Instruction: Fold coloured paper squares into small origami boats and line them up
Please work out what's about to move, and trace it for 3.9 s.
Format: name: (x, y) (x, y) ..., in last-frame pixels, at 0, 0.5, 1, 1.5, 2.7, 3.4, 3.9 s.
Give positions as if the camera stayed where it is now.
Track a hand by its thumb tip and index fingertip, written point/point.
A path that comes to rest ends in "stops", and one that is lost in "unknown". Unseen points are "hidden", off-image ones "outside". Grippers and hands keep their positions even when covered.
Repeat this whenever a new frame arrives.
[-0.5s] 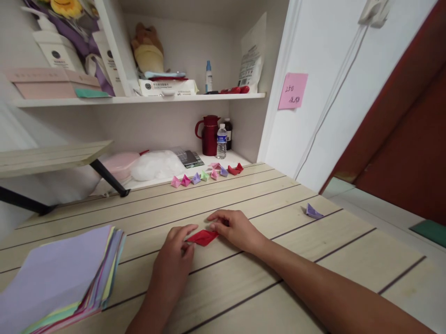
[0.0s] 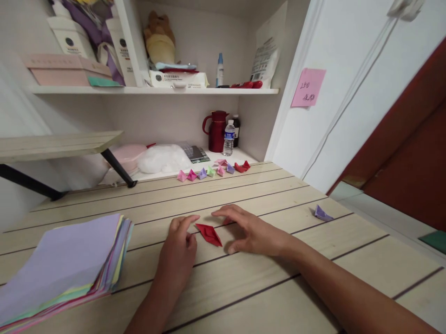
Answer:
red origami boat: (209, 235) (208, 230) (213, 228) (213, 223) (212, 225) (212, 220) (243, 181)
left hand: (189, 236)/(198, 218) (194, 238)/(205, 226) (199, 234)/(209, 230) (201, 230)/(206, 235) (201, 225)/(206, 227) (193, 222)/(195, 215) (191, 221)/(194, 221)
right hand: (227, 253)/(211, 216) (221, 237)/(212, 211) (225, 223)/(215, 210) (223, 224)/(216, 207) (224, 228)/(221, 224) (225, 223)/(223, 226) (247, 183)/(249, 185)

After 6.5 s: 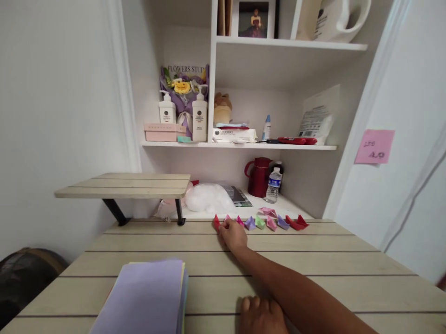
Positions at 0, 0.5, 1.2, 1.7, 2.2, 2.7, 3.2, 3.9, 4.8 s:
lavender paper square: (145, 297) (145, 297) (145, 297) (145, 297) (145, 297) (127, 317) (127, 315) (202, 284) outside
right hand: (219, 227)/(222, 226) (218, 227)/(221, 226) (269, 290)/(262, 290) (300, 325)/(289, 328) (198, 331)/(183, 328) outside outside (235, 309)/(227, 314) unknown

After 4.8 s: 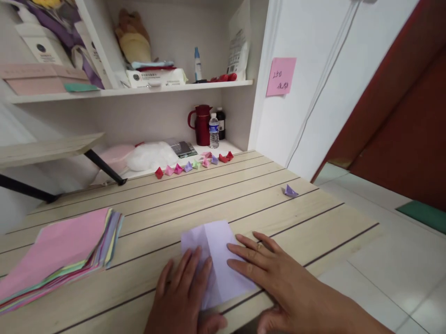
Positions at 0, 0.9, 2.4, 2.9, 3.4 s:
lavender paper square: (215, 262) (230, 307) (225, 287) (211, 279) (222, 304)
left hand: (217, 310)/(210, 263) outside/(206, 313) unknown
right hand: outside/(231, 266) (268, 312)/(249, 308) (235, 255)/(232, 249) outside/(215, 322) outside/(244, 328)

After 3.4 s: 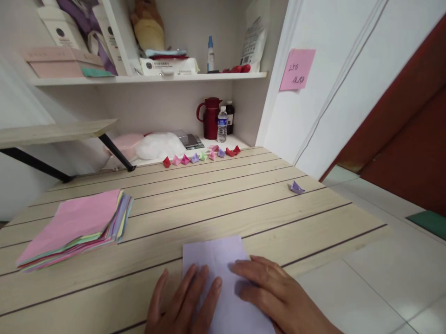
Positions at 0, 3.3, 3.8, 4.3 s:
lavender paper square: (223, 283) (147, 267) (147, 274) (148, 281)
pink paper square: (74, 223) (50, 226) (136, 197) (221, 218)
right hand: (253, 311)/(244, 303) (77, 219)/(85, 229) (164, 184)/(166, 190) (242, 234)/(237, 230)

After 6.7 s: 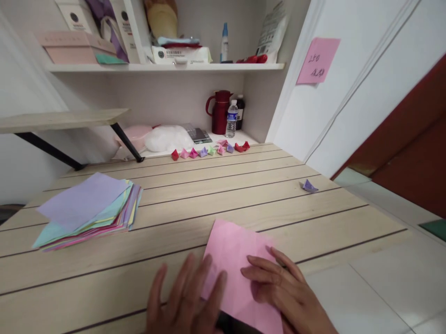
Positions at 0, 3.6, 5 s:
pink paper square: (238, 271) (225, 262) (226, 279)
right hand: (264, 305)/(253, 300) (262, 268)/(254, 245) (258, 279)/(241, 280)

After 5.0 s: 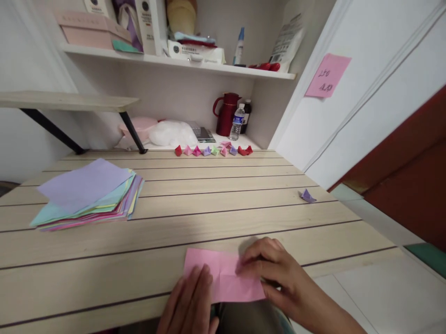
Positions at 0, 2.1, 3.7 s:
pink paper square: (222, 276) (220, 262) (226, 260)
right hand: (254, 278)/(237, 278) (228, 249)/(230, 239) (257, 294)/(241, 274)

